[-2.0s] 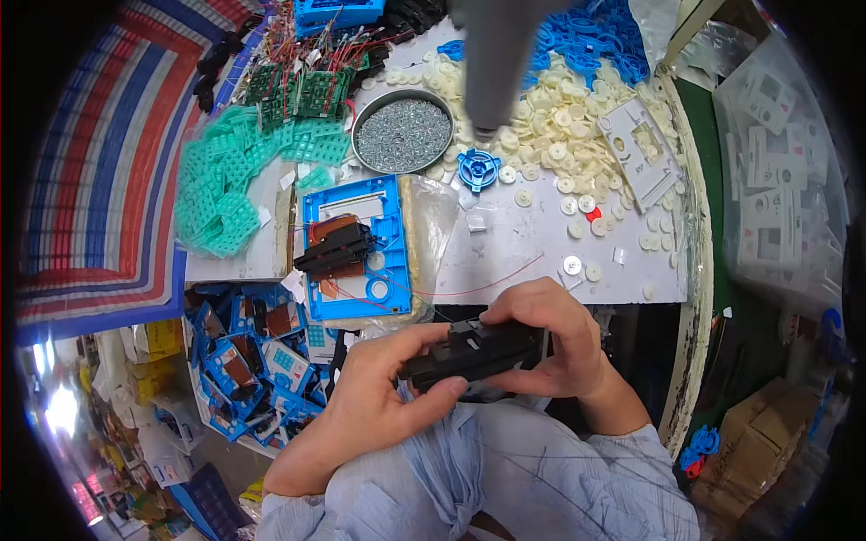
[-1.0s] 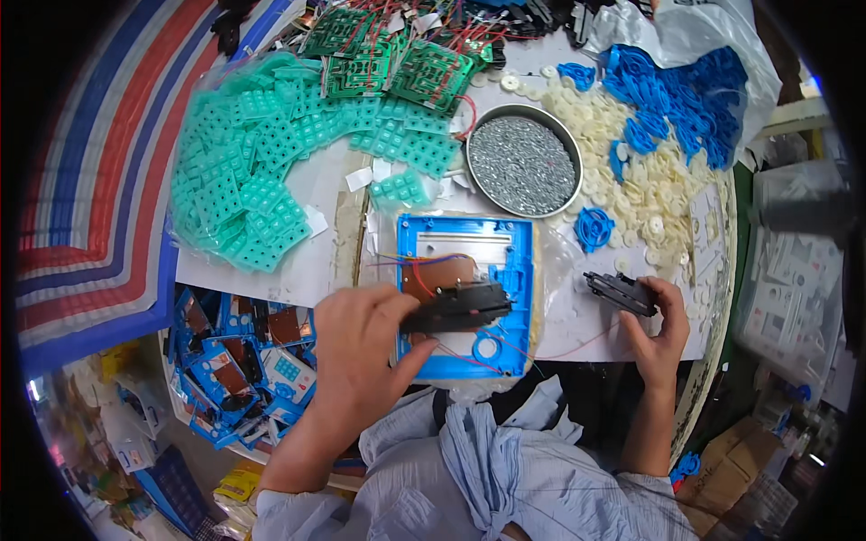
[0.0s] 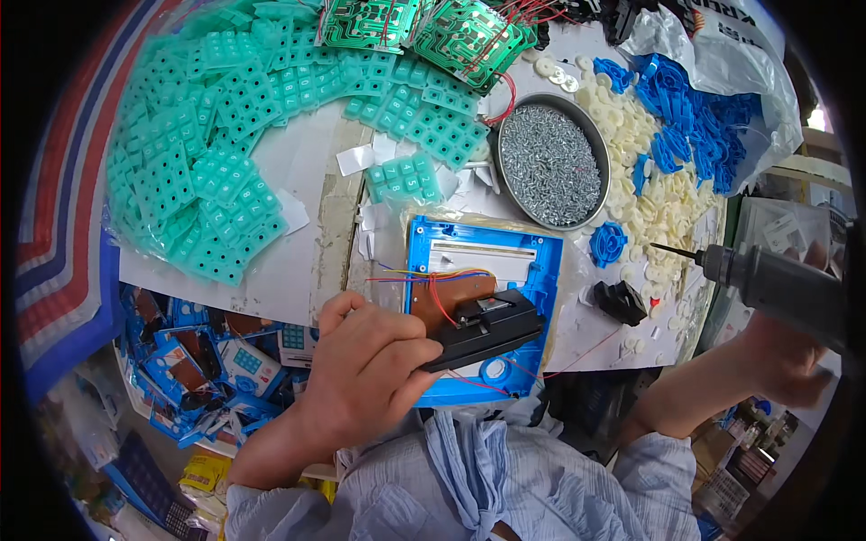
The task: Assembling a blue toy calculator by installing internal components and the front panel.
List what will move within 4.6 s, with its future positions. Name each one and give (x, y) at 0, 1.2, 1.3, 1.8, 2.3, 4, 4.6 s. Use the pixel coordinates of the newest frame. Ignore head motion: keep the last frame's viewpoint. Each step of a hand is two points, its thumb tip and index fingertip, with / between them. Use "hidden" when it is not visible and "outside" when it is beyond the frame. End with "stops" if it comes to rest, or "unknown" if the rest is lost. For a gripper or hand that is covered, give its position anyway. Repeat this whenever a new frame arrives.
gray electric screwdriver: (792, 291) (800, 281) (800, 281) (794, 312) (790, 260) (676, 424) (645, 444)
left hand: (429, 375)/(431, 353) (431, 371)/(454, 323) (435, 369)/(457, 325) (434, 368)/(451, 329) (448, 363)/(453, 323) (451, 366)/(458, 315) (446, 363)/(458, 316)
right hand: (823, 383)/(848, 293) (517, 351)/(518, 296) (516, 352)/(515, 297) (838, 362)/(845, 316) unknown

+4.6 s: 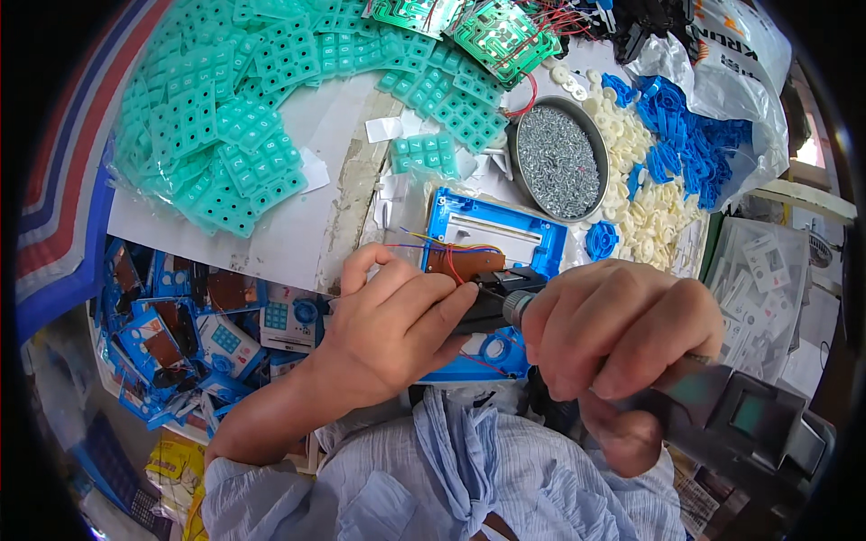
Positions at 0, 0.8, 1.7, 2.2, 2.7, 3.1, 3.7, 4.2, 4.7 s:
black plastic slot mechanism: (487, 304) (491, 303) (498, 303) (487, 303) (648, 265) (641, 261) stops
gray electric screwdriver: (670, 385) (661, 396) (724, 368) (791, 281) stops
left hand: (448, 341)/(469, 290) (450, 343)/(465, 294) (446, 340)/(473, 292) (453, 318)/(468, 283) (461, 272)/(478, 237) (457, 262)/(472, 243) (469, 272)/(472, 259) (467, 270)/(470, 260) (463, 270)/(462, 262)
right hand: (573, 451)/(609, 383) (591, 476)/(618, 390) (733, 503)/(794, 340) (516, 329)/(520, 272) (642, 297)/(664, 270) (595, 313)/(623, 283) (501, 276)/(512, 256) (501, 291)/(512, 271) (496, 299)/(507, 272)

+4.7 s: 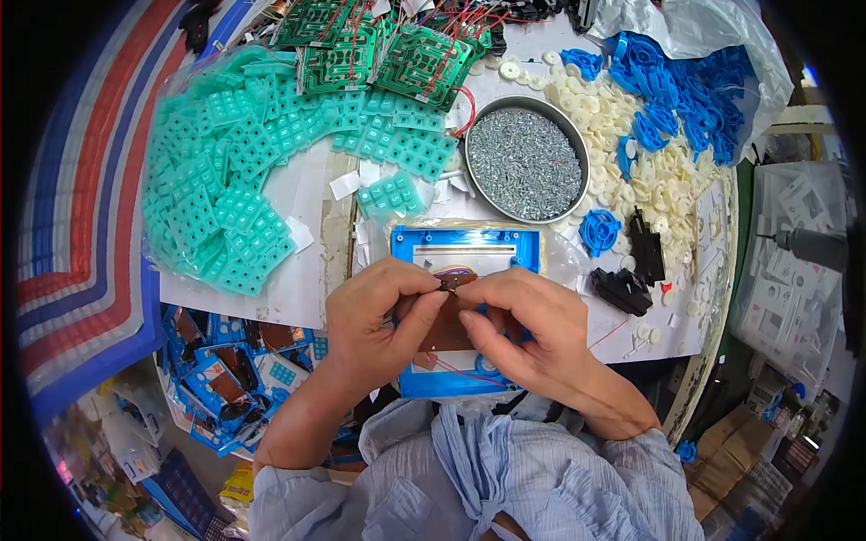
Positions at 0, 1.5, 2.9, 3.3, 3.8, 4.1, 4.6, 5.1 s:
black plastic slot mechanism: hidden hidden hidden hidden hidden (588, 34) (470, 295) (456, 296)
small switch with colored wires: (449, 284) (449, 297) (451, 314) (430, 288) (430, 274) (430, 266) (441, 280) hidden
left hand: (436, 295)/(431, 288) (436, 306)/(441, 291) (431, 320)/(442, 309) (423, 294)/(424, 283) (423, 281)/(421, 271) (418, 277)/(417, 270) (418, 289)/(419, 280) (418, 294)/(418, 283)
right hand: (467, 317)/(465, 292) (494, 337)/(480, 268) (689, 99)/(707, 65) (575, 10)/outside (572, 10)/outside (578, 52)/(600, 16) (481, 333)/(518, 259) (514, 300)/(475, 262)

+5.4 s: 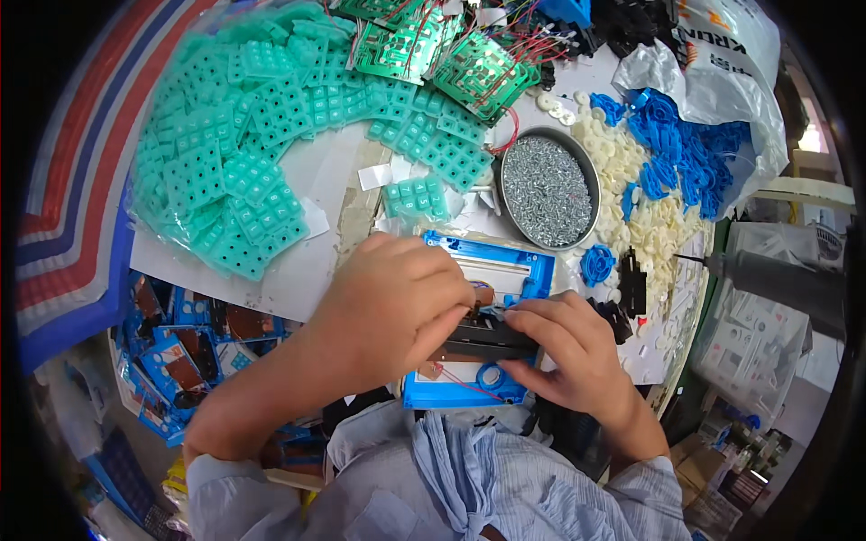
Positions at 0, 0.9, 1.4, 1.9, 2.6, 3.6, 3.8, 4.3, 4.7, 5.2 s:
black plastic slot mechanism: (480, 338) (506, 343) (492, 344) (480, 342) (478, 323) (477, 330) (475, 331) (473, 324) (479, 323) (482, 326)
left hand: (452, 314)/(457, 303) (454, 360)/(466, 310) (453, 337)/(462, 312) (453, 335)/(459, 310) (451, 296)/(455, 285) (456, 308)/(458, 294) (455, 308)/(456, 294) (449, 293)/(450, 281) (450, 293)/(452, 278) (446, 299)/(451, 286)
right hand: (513, 358)/(513, 313) (508, 368)/(512, 320) (508, 367)/(498, 316) (506, 368)/(492, 318) (494, 306)/(497, 289) (493, 311)/(507, 299) (489, 310)/(493, 293) (495, 306)/(490, 286) (506, 296)/(491, 264) (502, 365)/(509, 291)

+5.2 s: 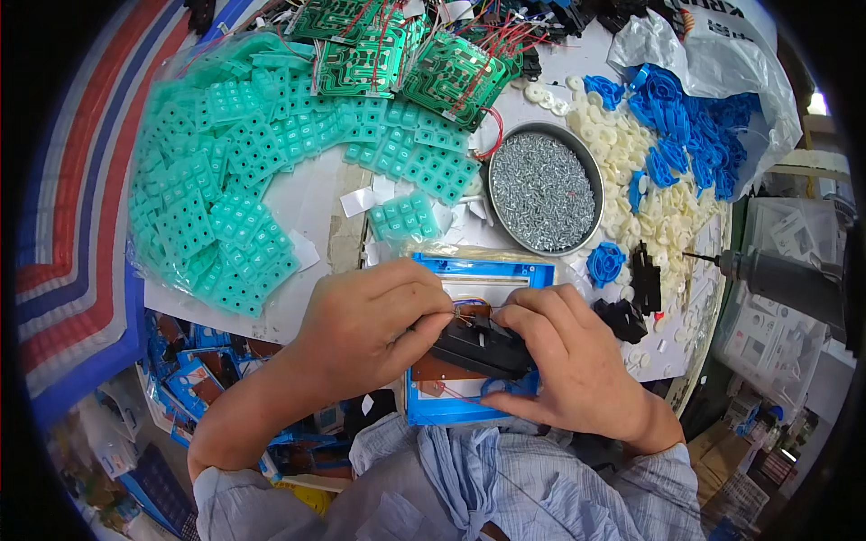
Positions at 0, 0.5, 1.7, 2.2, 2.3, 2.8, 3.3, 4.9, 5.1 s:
gray electric screwdriver: (798, 284) (798, 284) (798, 284) (798, 284) (791, 290) (772, 275) (768, 312) (740, 382) (726, 419)
left hand: (439, 321)/(441, 310) (444, 326)/(447, 316) (439, 379)/(444, 324) (437, 362)/(445, 329) (435, 362)/(440, 330) (443, 368)/(447, 323) (436, 369)/(440, 327) (444, 370)/(445, 328) (447, 380)/(444, 332)

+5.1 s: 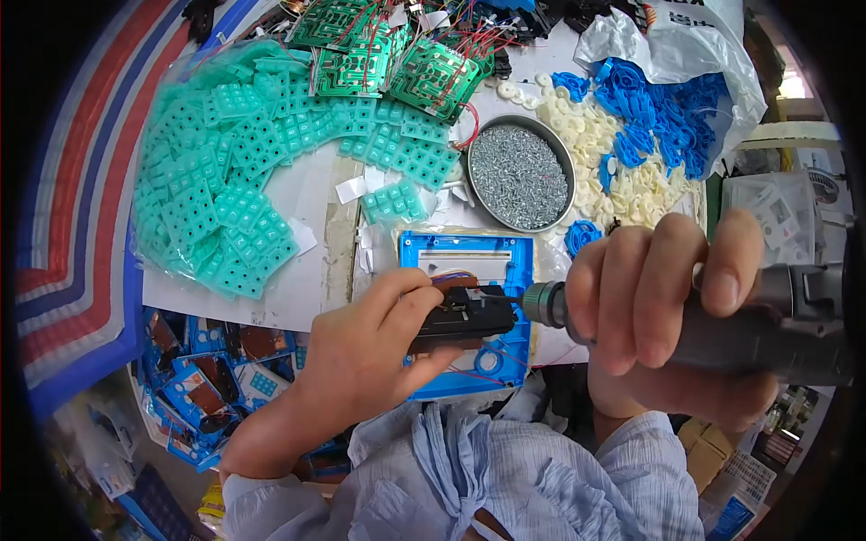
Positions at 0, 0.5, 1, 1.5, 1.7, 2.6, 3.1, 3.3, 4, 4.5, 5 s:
black plastic slot mechanism: (460, 316) (473, 309) (477, 309) (460, 313) (463, 311) (458, 314) (458, 314) (459, 314) (460, 312) (464, 310) (454, 312)
gray electric screwdriver: (704, 318) (687, 363) (700, 369) (687, 328) (688, 327) (631, 352) (612, 363) (612, 371) (612, 362) (763, 259) (792, 219)
left hand: (441, 351)/(436, 300) (455, 335)/(458, 322) (463, 339)/(463, 323) (436, 352)/(429, 315) (437, 350)/(436, 309) (442, 348)/(437, 305) (441, 350)/(439, 306) (442, 350)/(443, 306) (439, 349)/(440, 307) (438, 350)/(439, 306) (443, 343)/(432, 290)
right hand: (762, 429)/(728, 290) (753, 461)/(723, 356) (747, 478)/(720, 365) (750, 426)/(711, 309) (751, 427)/(708, 306) (584, 461)/(580, 326) (508, 475)/(524, 353) (496, 472)/(511, 359) (493, 472)/(509, 350) (670, 376)/(788, 282) (494, 325)/(481, 293)

